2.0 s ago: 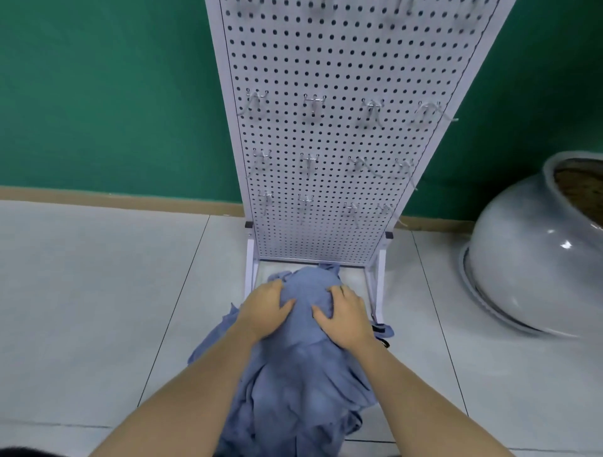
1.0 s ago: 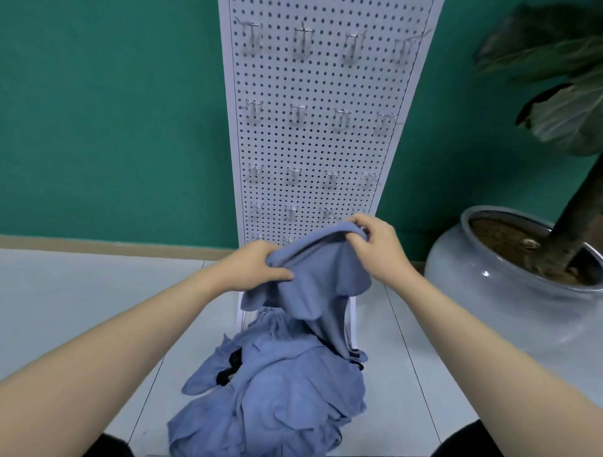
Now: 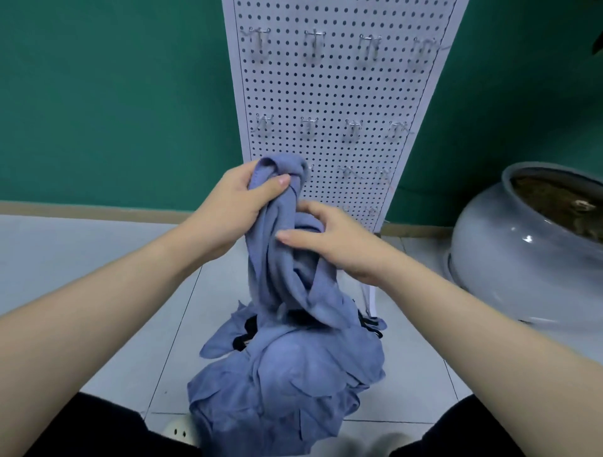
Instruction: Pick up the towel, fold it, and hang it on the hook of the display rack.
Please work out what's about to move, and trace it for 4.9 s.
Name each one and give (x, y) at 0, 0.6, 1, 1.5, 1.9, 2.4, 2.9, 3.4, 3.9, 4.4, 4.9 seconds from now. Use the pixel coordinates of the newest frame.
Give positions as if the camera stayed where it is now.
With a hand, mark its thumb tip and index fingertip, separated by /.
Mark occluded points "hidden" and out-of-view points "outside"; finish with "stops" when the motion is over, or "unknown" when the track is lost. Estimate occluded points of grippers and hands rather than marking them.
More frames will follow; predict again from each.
blue towel: (287, 250) (299, 227) (290, 209) (280, 237) (259, 235) (267, 230) (271, 233) (274, 229) (272, 222) (263, 233) (285, 222)
left hand: (284, 178)/(292, 177) (313, 223)/(309, 215) (269, 215)/(269, 214) (253, 204)/(268, 196) (244, 185)/(254, 182) (225, 181)/(238, 171) (223, 180)/(233, 170) (224, 182)/(236, 174) (236, 181)/(249, 174) (243, 168)/(258, 185) (206, 165)/(224, 170)
right hand: (278, 233)/(281, 218) (311, 184)/(305, 177) (335, 180)/(329, 165) (343, 208)/(338, 196) (278, 230)/(285, 236) (315, 190)/(311, 199) (320, 212)/(301, 191) (331, 181)/(332, 176) (332, 171)/(326, 192) (310, 176)/(298, 189) (362, 177)/(359, 175)

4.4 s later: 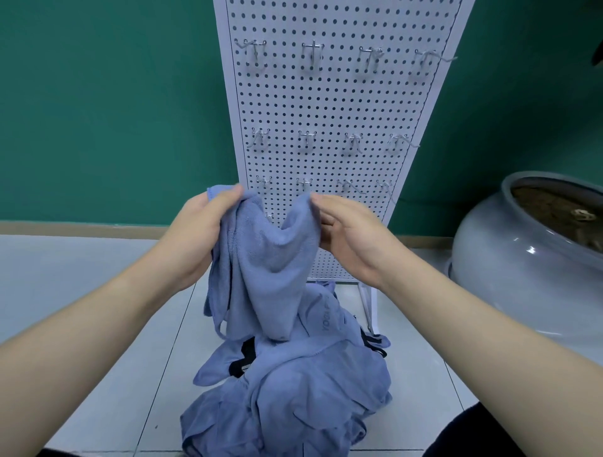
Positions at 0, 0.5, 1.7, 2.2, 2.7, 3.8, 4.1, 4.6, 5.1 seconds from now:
blue towel: (264, 259) (286, 244) (302, 214) (312, 241) (301, 250) (297, 274) (296, 277) (289, 266) (290, 276)
left hand: (240, 188)/(257, 206) (199, 184)/(219, 189) (205, 160)/(224, 170) (207, 175)/(207, 172) (210, 200)/(212, 203) (283, 206)/(271, 213) (292, 211)/(292, 210) (289, 206)/(301, 193) (298, 206)/(293, 192)
right hand: (313, 196)/(300, 210) (367, 195)/(364, 192) (412, 150)/(404, 149) (421, 145)/(417, 154) (376, 201)/(369, 205) (302, 201)/(316, 225) (300, 208)/(291, 219) (309, 192)/(293, 196) (301, 198)/(290, 200)

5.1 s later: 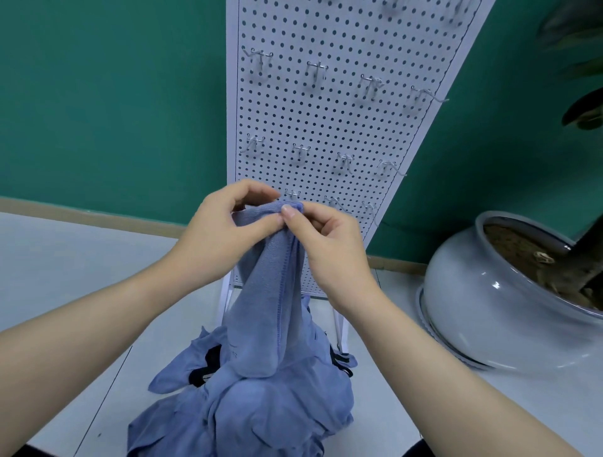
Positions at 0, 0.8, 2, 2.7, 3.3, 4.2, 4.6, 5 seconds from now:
blue towel: (269, 287) (299, 262) (278, 285) (276, 273) (301, 259) (308, 266) (346, 265) (333, 272)
left hand: (285, 218)/(282, 204) (260, 181)/(269, 173) (260, 229)/(251, 217) (282, 223)/(278, 207) (302, 227)/(298, 223) (325, 293)/(318, 276) (326, 342)/(321, 325) (314, 316)/(323, 308)
right hand: (289, 211)/(278, 211) (323, 190)/(329, 196) (328, 199)/(325, 233) (312, 201)/(311, 242) (316, 214)/(306, 245) (354, 176)/(327, 179) (425, 162)/(405, 160) (413, 181)/(390, 183)

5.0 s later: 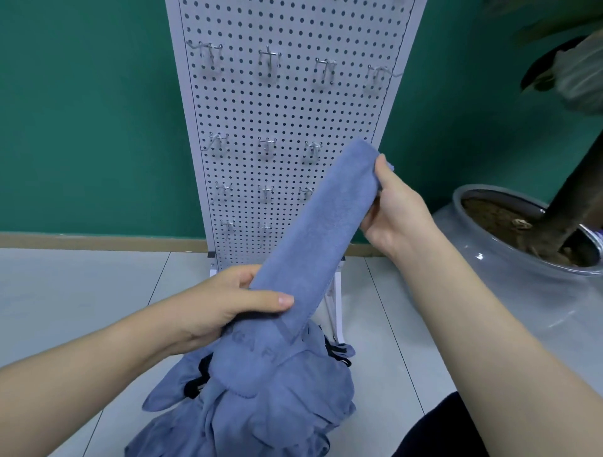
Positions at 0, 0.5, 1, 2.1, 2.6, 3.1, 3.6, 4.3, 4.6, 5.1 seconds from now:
blue towel: (306, 259) (269, 271) (229, 240) (259, 178) outside outside outside outside stops
left hand: (288, 305)/(300, 297) (272, 263)/(283, 263) (232, 209)/(256, 204) (261, 191)/(274, 149) outside outside outside outside (163, 95)/(152, 69) (235, 306)/(230, 289)
right hand: (376, 157)/(355, 162) (336, 197)/(326, 204) (261, 245)/(260, 178) (272, 151)/(295, 174) outside outside outside outside (246, 84)/(251, 57) (277, 324)/(283, 308)

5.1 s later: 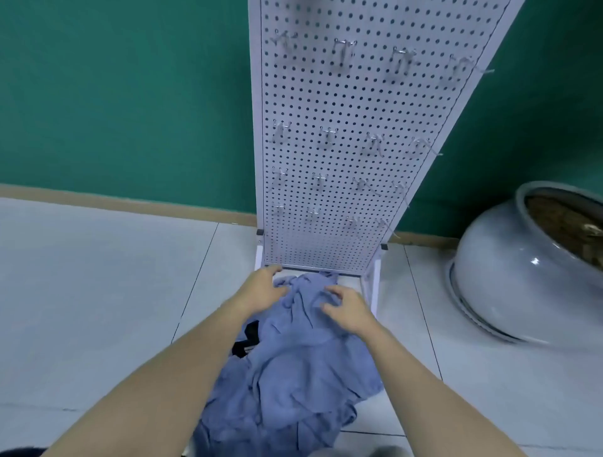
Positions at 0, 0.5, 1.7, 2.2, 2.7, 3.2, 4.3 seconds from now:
blue towel: (303, 306) (316, 301) (359, 243) (351, 285) (319, 297) (339, 295) (303, 311)
left hand: (286, 288)/(281, 271) (301, 310)/(295, 306) (321, 165)/(323, 175) (307, 248)/(318, 246) (306, 222)/(319, 221) (336, 266)/(336, 263) (305, 244)/(318, 248)
right hand: (322, 308)/(328, 293) (333, 308)/(337, 316) (374, 152)/(362, 159) (412, 175)/(402, 176) (315, 262)/(332, 223) (351, 243)/(344, 221) (332, 256)/(330, 266)

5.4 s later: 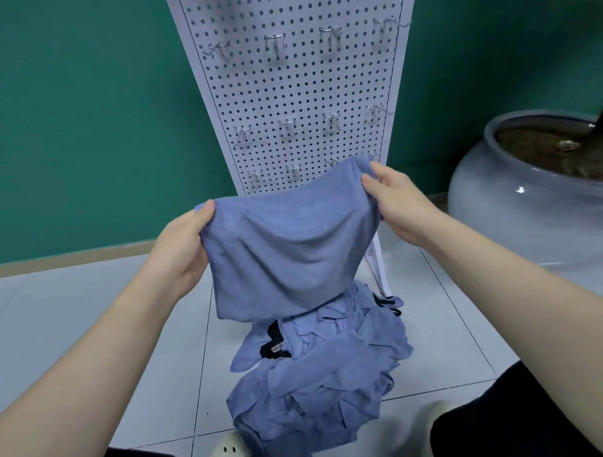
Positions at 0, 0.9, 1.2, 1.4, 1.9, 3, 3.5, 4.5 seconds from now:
blue towel: (287, 247) (290, 241) (300, 247) (297, 247) (297, 226) (303, 245) (301, 258) (300, 276)
left hand: (214, 204)/(231, 207) (212, 203)/(221, 195) (216, 198)/(216, 207) (214, 196)/(218, 201) (210, 194)/(213, 190) (212, 217)/(203, 212) (273, 210)/(263, 218) (300, 221)/(292, 210)
right hand: (363, 177)/(346, 175) (364, 181)/(369, 199) (368, 176)/(379, 198) (376, 173)/(402, 190) (390, 140)/(387, 157) (368, 175)/(386, 171) (308, 205)/(314, 221) (295, 209)/(286, 216)

